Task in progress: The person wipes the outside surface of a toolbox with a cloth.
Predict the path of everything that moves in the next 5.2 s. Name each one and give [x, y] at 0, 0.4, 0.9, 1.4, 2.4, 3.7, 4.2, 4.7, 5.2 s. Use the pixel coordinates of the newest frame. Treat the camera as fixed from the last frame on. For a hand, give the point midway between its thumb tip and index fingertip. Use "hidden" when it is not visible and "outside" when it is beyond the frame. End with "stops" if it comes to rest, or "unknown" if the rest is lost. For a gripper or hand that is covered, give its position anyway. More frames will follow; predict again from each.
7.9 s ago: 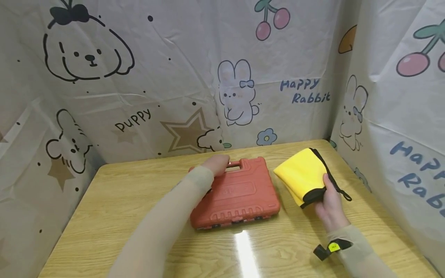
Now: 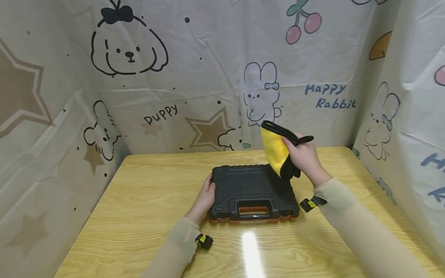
yellow cloth with black trim: [279, 150] [258, 155] [244, 169] [236, 172] [233, 181] [240, 199] [240, 195] [240, 180] [244, 172]
right hand: [276, 138] [248, 142] [224, 163] [217, 169] [216, 187] [220, 211] [221, 205] [222, 186] [225, 172]

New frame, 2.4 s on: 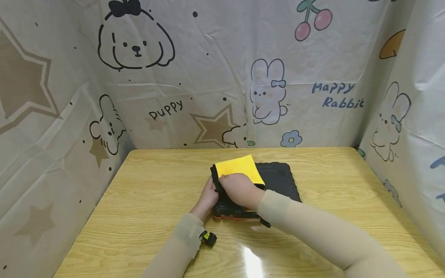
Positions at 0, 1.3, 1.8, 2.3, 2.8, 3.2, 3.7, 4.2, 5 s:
yellow cloth with black trim: [238, 178] [244, 197] [244, 192] [245, 178] [249, 170] [250, 168] [252, 172] [253, 185] [255, 204]
right hand: [220, 185] [224, 208] [225, 202] [227, 184] [229, 170] [230, 167] [232, 175] [234, 193] [237, 217]

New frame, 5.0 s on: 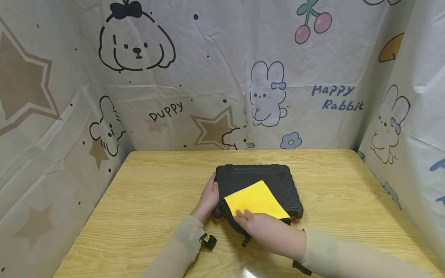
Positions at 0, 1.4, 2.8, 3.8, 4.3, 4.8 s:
yellow cloth with black trim: [255, 206] [261, 178] [272, 177] [282, 202] [281, 196] [282, 180]
right hand: [237, 219] [240, 180] [249, 181] [265, 212] [265, 201] [264, 183]

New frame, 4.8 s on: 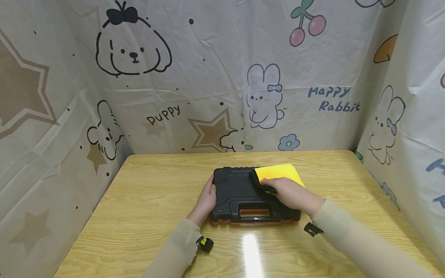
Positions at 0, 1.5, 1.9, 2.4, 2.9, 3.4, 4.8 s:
yellow cloth with black trim: [279, 181] [288, 177] [292, 188] [295, 201] [299, 210] [301, 213] [334, 186]
right hand: [262, 184] [268, 176] [273, 190] [279, 205] [283, 215] [286, 222] [317, 172]

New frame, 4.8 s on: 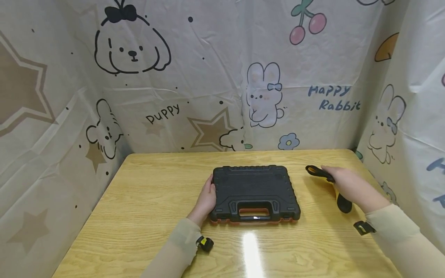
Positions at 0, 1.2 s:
yellow cloth with black trim: [334, 185] [323, 198]
right hand: [317, 172] [298, 199]

